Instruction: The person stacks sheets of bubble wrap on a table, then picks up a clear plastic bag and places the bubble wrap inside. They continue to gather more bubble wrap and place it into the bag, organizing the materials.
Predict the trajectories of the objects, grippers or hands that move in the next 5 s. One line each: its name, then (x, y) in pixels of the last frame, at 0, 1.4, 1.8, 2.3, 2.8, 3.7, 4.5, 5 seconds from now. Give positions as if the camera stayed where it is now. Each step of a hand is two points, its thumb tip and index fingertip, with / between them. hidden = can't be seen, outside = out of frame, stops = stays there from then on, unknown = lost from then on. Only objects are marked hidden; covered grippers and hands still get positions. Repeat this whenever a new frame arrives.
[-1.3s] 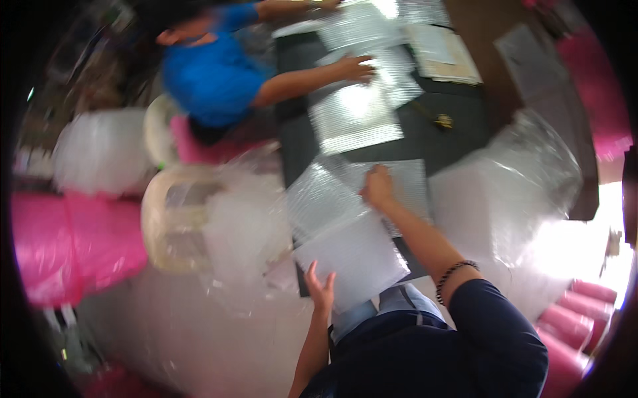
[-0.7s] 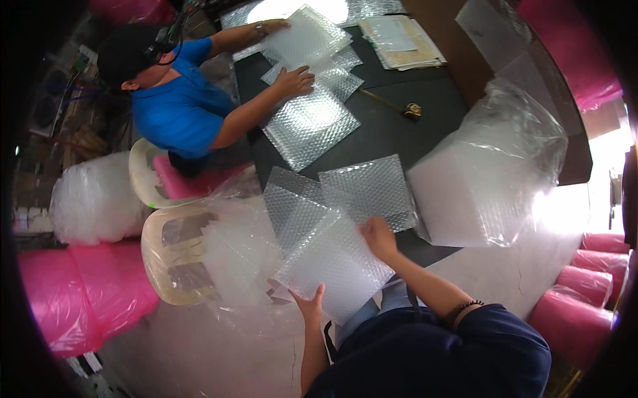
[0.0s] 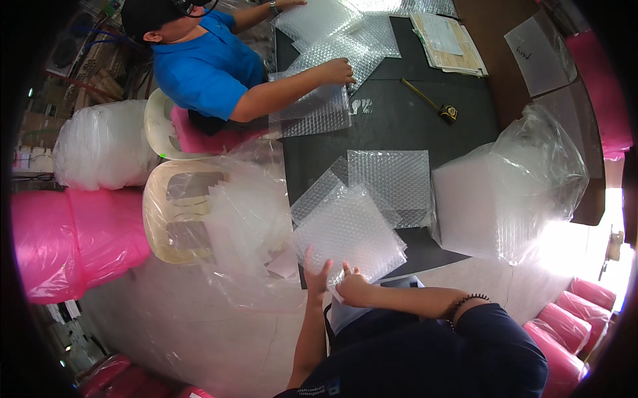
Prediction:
stack of bubble wrap sheets: (349, 239) (351, 238) (357, 232) (358, 231) (342, 246) (342, 246) (390, 243) (398, 205)
bubble wrap sheet: (391, 184) (382, 157) hidden hidden hidden hidden hidden hidden
bubble wrap sheet: hidden hidden hidden (197, 254) (270, 269) (387, 274) hidden hidden
left hand: (330, 266)/(309, 249) (333, 249)/(321, 236) (275, 236)/(262, 231) (205, 270)/(203, 271) (234, 286)/(241, 275) (354, 293)/(363, 292) (344, 240)/(342, 223) (362, 232)/(353, 211)
right hand: (346, 286)/(341, 277) (412, 156)/(412, 148) (392, 237)/(389, 238) (393, 235)/(380, 234) (353, 199)/(344, 192) (422, 221)/(407, 211) (428, 222)/(434, 203) (399, 251)/(393, 232)

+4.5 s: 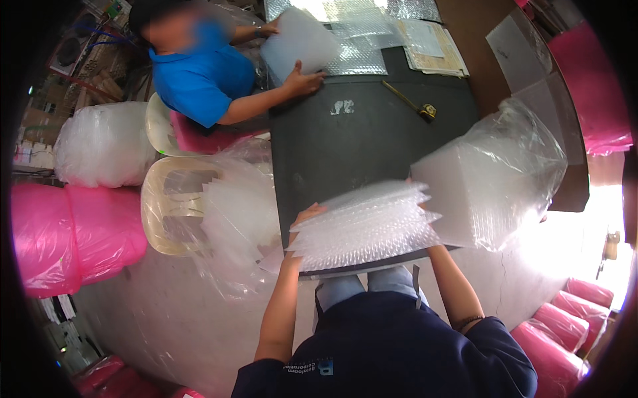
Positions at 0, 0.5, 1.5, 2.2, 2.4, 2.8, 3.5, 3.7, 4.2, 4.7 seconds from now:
stack of bubble wrap sheets: (363, 227) (370, 192) (371, 187) (416, 210) (552, 233) (568, 259) (562, 229) (563, 234) (559, 250) (558, 260)
clear plastic bag of bubble wrap: (490, 181) (490, 181) (490, 181) (490, 181) (490, 181) (482, 181) (471, 190) (472, 194) (465, 192) (466, 192)
left hand: (324, 227)/(322, 211) (341, 221)/(333, 201) (329, 206)/(336, 195) (337, 220)/(333, 201) (526, 206)/(526, 193) (452, 224)/(436, 212) (489, 205)/(496, 182) (486, 203)/(492, 187) (479, 200)/(491, 190) (474, 200)/(491, 190)
right hand: (403, 211)/(410, 194) (375, 238)/(368, 218) (367, 223)/(355, 200) (455, 274)/(487, 202) (524, 272)/(523, 248) (551, 290)/(550, 273) (550, 276)/(547, 257) (552, 282)/(549, 261) (548, 295)/(544, 273) (539, 305)/(536, 284)

